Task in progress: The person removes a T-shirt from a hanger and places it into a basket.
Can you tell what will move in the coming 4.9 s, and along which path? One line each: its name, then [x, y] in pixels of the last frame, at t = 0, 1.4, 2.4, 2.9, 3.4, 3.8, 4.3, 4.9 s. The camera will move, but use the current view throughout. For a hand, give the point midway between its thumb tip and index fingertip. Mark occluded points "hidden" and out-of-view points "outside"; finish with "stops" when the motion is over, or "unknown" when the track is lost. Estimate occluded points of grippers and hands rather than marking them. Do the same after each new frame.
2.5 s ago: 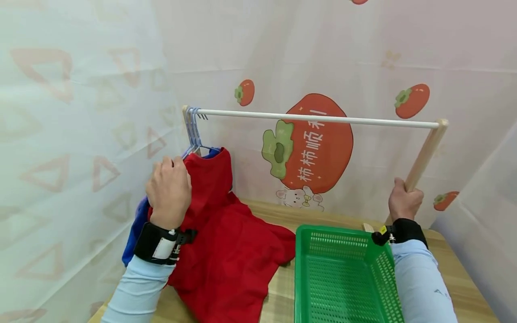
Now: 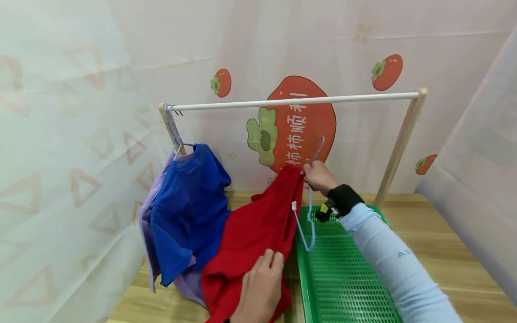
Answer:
red T-shirt: [254, 238] [257, 238] [251, 249] [258, 185] [330, 252] [323, 252] stops
blue T-shirt: [188, 211] [188, 211] [188, 211] [188, 211] [188, 211] [188, 211] [206, 207] [214, 191]
blue wire hanger: [308, 197] [336, 151] stops
blue wire hanger: [181, 147] [181, 147] [181, 147] [181, 147] [181, 147] [181, 147] [181, 146] [197, 127]
left hand: [273, 265] [242, 219] [243, 222] [268, 155] [306, 235] [209, 182] [159, 178] [174, 166]
right hand: [299, 172] [344, 150] [260, 216] [291, 155] [338, 237] [410, 170] [375, 154] [382, 154]

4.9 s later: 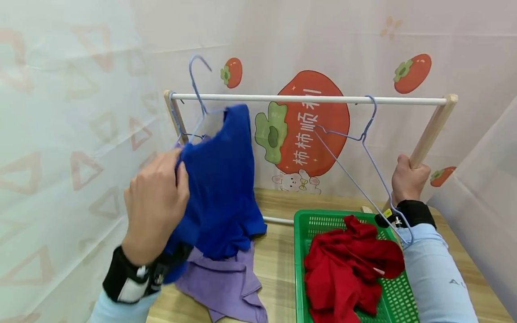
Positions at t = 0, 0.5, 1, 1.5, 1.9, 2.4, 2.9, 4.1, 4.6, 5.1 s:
blue T-shirt: [218, 188] [241, 228] [241, 230] [240, 240] [247, 245] [250, 250] [257, 253] [252, 264] [257, 234] [345, 252]
blue wire hanger: [205, 118] [261, 210] [275, 213] [283, 210] [294, 212] [307, 243] [335, 173] [309, 158] stops
left hand: [178, 159] [241, 245] [259, 247] [273, 251] [286, 280] [256, 241] [249, 225] [242, 231] [250, 205] [326, 254]
right hand: [398, 161] [395, 162] [412, 208] [275, 208] [284, 190] [294, 213] [323, 154] [245, 231] [260, 201] [332, 249]

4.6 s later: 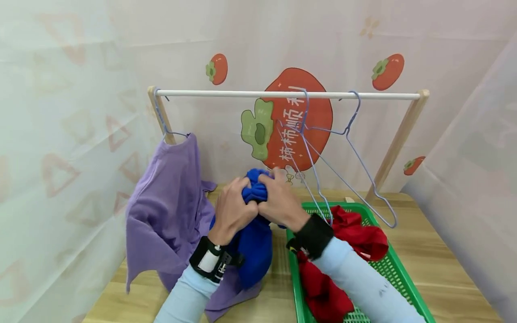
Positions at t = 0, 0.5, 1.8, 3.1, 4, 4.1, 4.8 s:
blue T-shirt: [254, 229] [342, 236] [338, 254] stops
purple T-shirt: [168, 215] [168, 215] [192, 223] [223, 244] [218, 246] [215, 245] [221, 244]
blue wire hanger: [167, 135] [167, 135] [170, 134] [236, 216] [265, 204] [260, 208] [265, 218]
left hand: [245, 200] [321, 243] [145, 169] [226, 231] [250, 235] [253, 243] [232, 248]
right hand: [255, 196] [327, 237] [375, 158] unknown

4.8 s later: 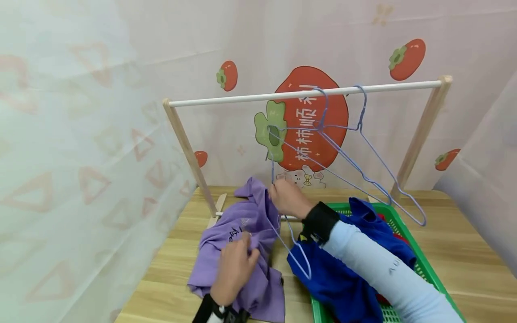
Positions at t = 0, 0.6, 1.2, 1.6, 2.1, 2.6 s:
purple T-shirt: [238, 247] [248, 250] [248, 251] [245, 260] [249, 260] [252, 239]
blue wire hanger: [280, 220] [311, 165] [290, 151] stops
left hand: [248, 251] [246, 223] [233, 228] [236, 232] [241, 248] [247, 227]
right hand: [271, 194] [296, 154] [290, 143] [233, 240] [243, 246] [247, 229]

